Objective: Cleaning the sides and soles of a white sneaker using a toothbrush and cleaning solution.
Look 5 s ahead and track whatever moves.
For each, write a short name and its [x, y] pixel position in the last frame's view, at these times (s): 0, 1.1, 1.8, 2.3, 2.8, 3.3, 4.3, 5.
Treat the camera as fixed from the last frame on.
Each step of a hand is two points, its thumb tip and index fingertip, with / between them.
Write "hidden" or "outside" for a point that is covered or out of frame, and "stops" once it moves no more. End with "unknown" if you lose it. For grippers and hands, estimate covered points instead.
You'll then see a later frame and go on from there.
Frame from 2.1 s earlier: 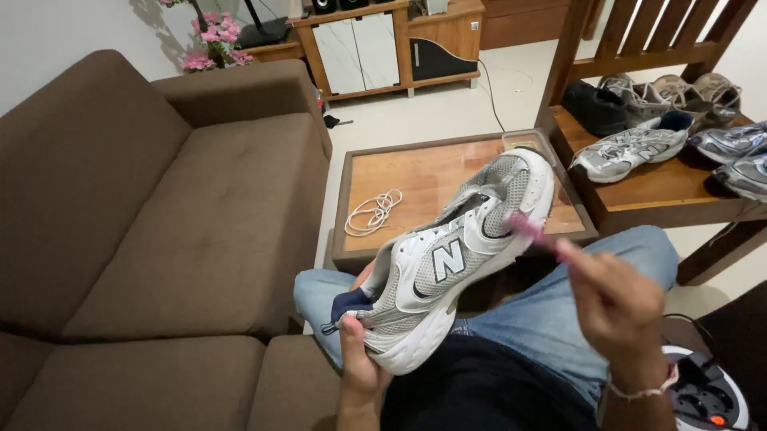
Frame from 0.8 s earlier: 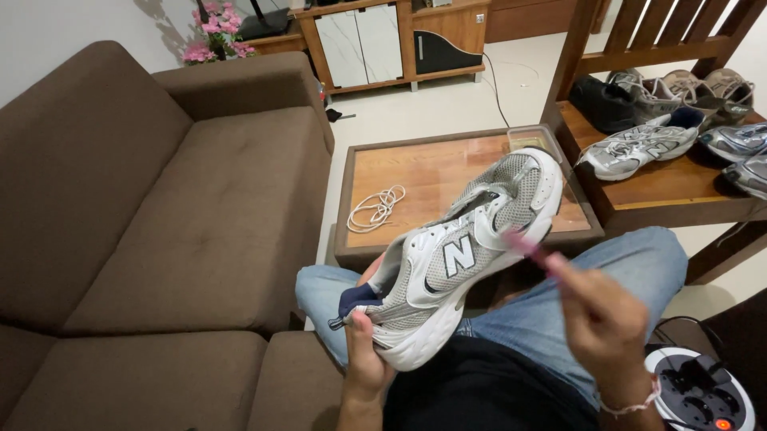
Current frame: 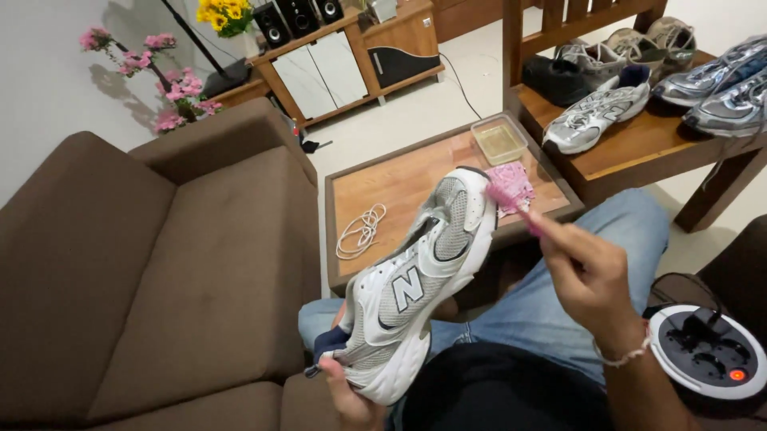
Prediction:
white and grey New Balance sneaker without laces: [409, 283] [413, 263] [415, 262] [419, 263] [409, 260] [409, 266] [407, 272] [411, 277]
pink toothbrush: [525, 214] [505, 255] [479, 261] [454, 294] [484, 269] [514, 215] [511, 226] [499, 230]
left hand: [321, 359]/[348, 303] [332, 338]/[361, 284] [339, 334]/[363, 281] [343, 333]/[365, 282] [327, 333]/[358, 279] [329, 340]/[358, 285] [328, 344]/[356, 291] [355, 376]/[349, 306]
right hand: [544, 241]/[533, 215] [525, 272]/[509, 251] [496, 283]/[482, 258] [479, 312]/[458, 290] [507, 288]/[490, 269] [528, 240]/[521, 215] [526, 248]/[516, 225] [522, 252]/[506, 230]

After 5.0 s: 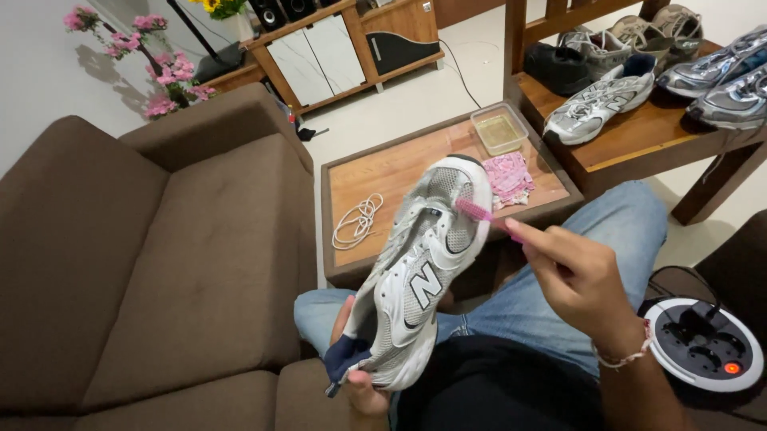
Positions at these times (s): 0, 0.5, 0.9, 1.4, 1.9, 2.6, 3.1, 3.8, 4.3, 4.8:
white and grey New Balance sneaker without laces: [412, 272] [410, 277] [405, 269] [397, 260] [397, 257] [402, 260] [406, 259] stops
pink toothbrush: [503, 224] [502, 213] [490, 235] [478, 244] [450, 292] [465, 270] [468, 268] [469, 279] [495, 239] [473, 261]
left hand: [356, 374]/[349, 301] [385, 392]/[359, 321] [359, 378]/[345, 317] [336, 350]/[347, 292] [334, 349]/[347, 294] [334, 347]/[349, 291] [341, 347]/[358, 283] [342, 348]/[358, 289] stops
right hand: [527, 247]/[510, 224] [521, 239]/[505, 212] [513, 259]/[498, 235] [496, 266]/[481, 240] [478, 304]/[452, 284] [487, 287]/[466, 266] [488, 287]/[471, 264] [491, 295]/[469, 273] [508, 262]/[498, 235] [497, 280]/[479, 255]

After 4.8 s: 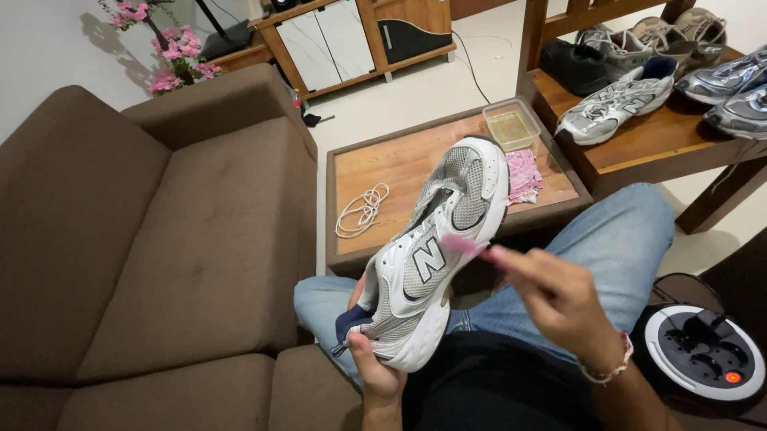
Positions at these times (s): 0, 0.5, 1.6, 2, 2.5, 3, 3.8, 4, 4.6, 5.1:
white and grey New Balance sneaker without laces: [424, 251] [424, 253] [415, 240] [413, 240] [403, 234] [408, 238] [418, 266] [421, 265] [468, 246] [438, 254]
pink toothbrush: [488, 255] [511, 237] [459, 278] [464, 270] [451, 307] [501, 231] [511, 233] [528, 212] [501, 239] [507, 216]
left hand: [351, 332]/[368, 276] [347, 334]/[366, 279] [341, 318]/[366, 269] [342, 317]/[364, 268] [329, 314]/[352, 264] [330, 317]/[358, 263] [370, 355]/[355, 302] [372, 355]/[359, 303] [354, 323]/[417, 288] [411, 252]/[452, 230]
right hand: [510, 275]/[495, 250] [530, 259]/[516, 235] [488, 297]/[464, 273] [487, 289]/[469, 267] [478, 317]/[453, 300] [521, 248]/[509, 227] [532, 254]/[517, 229] [543, 239]/[534, 212] [493, 295]/[501, 233] [505, 263]/[509, 215]

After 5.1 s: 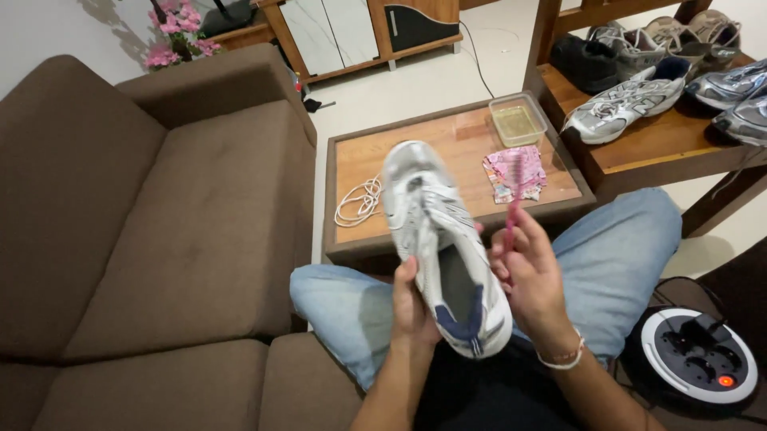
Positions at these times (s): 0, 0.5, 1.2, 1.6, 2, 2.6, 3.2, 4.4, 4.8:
white and grey New Balance sneaker without laces: [441, 244] [408, 219] [380, 229] [389, 223] [397, 228] [390, 224] [380, 219] [432, 212] [426, 219]
pink toothbrush: [513, 208] [534, 191] [470, 228] [479, 217] [438, 255] [450, 250] [449, 256] [489, 254] [477, 258]
left hand: [414, 241]/[456, 220] [389, 239]/[393, 202] [355, 259]/[359, 222] [363, 250]/[375, 219] [404, 261]/[378, 214] [371, 260]/[377, 216] [339, 261]/[361, 218] [420, 257]/[447, 218] [444, 277]/[421, 203]
right hand: [508, 256]/[515, 208] [483, 273]/[541, 195] [482, 253]/[469, 231] [494, 244]/[483, 217] [461, 284]/[442, 257] [473, 273]/[451, 251] [475, 279]/[454, 258] [504, 283]/[495, 261] [499, 284]/[486, 260]

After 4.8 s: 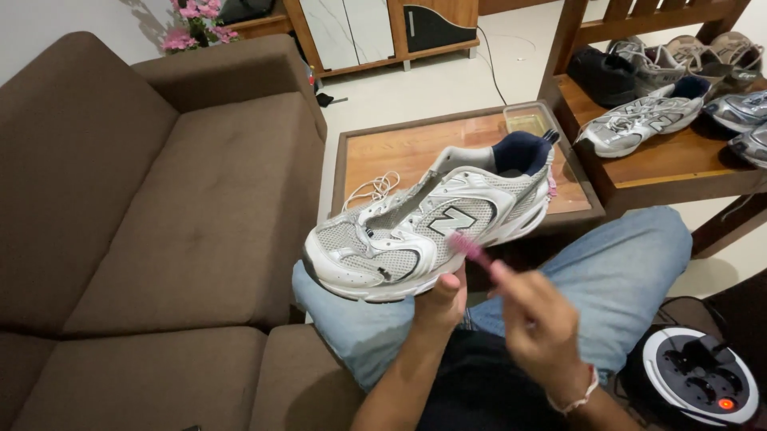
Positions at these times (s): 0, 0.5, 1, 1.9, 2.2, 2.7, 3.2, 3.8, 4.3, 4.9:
white and grey New Balance sneaker without laces: [439, 221] [425, 233] [421, 234] [411, 219] [404, 222] [415, 219] [410, 219] [403, 225] [414, 227] [416, 234]
pink toothbrush: [487, 263] [484, 254] [523, 234] [508, 252] [526, 243] [459, 281] [519, 240] [526, 233] [520, 242] [467, 274]
left hand: [453, 280]/[433, 204] [463, 288]/[423, 217] [456, 296]/[414, 236] [377, 277]/[392, 217] [373, 275]/[384, 218] [406, 273]/[400, 223] [395, 275]/[388, 213] [381, 276]/[383, 219] [393, 281]/[395, 220] [438, 287]/[404, 229]
right hand: [506, 291]/[495, 266] [501, 286]/[491, 256] [531, 259]/[526, 233] [523, 272]/[518, 251] [534, 265]/[531, 241] [477, 305]/[461, 282] [529, 263]/[523, 240] [524, 264]/[524, 247] [526, 266]/[525, 243] [492, 295]/[477, 269]

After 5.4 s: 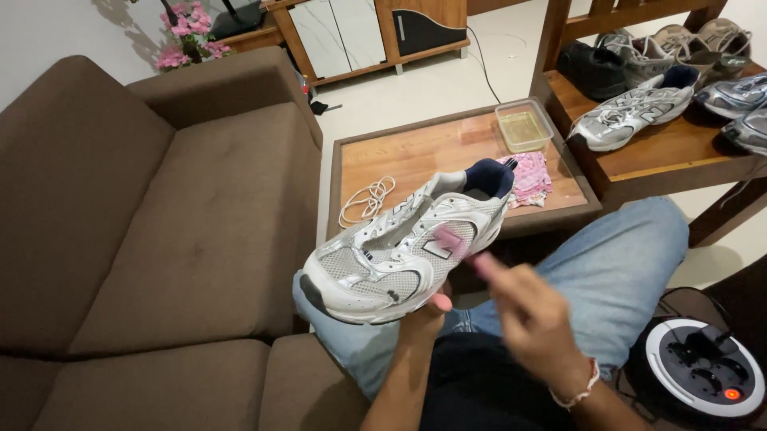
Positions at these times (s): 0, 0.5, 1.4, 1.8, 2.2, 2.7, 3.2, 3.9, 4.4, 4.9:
white and grey New Balance sneaker without laces: [413, 247] [414, 249] [399, 238] [400, 239] [404, 241] [413, 247] [426, 247] [459, 244] [511, 205] [493, 196]
pink toothbrush: [476, 261] [504, 233] [495, 257] [519, 243] [515, 243] [502, 260] [506, 264] [578, 207] [597, 109] [594, 77]
left hand: [423, 287]/[437, 275] [440, 311]/[421, 240] [368, 301]/[381, 228] [366, 299]/[374, 229] [374, 300]/[381, 234] [390, 295]/[396, 236] [412, 293]/[412, 233] [414, 290]/[458, 237] [389, 275]/[431, 237] [490, 312]/[471, 230]
right hand: [501, 286]/[488, 256] [517, 276]/[502, 241] [512, 283]/[499, 258] [519, 274]/[510, 248] [517, 270]/[511, 244] [511, 280]/[500, 256] [512, 284]/[506, 263] [546, 281]/[543, 202] [583, 165]/[547, 123] [577, 116]/[569, 90]

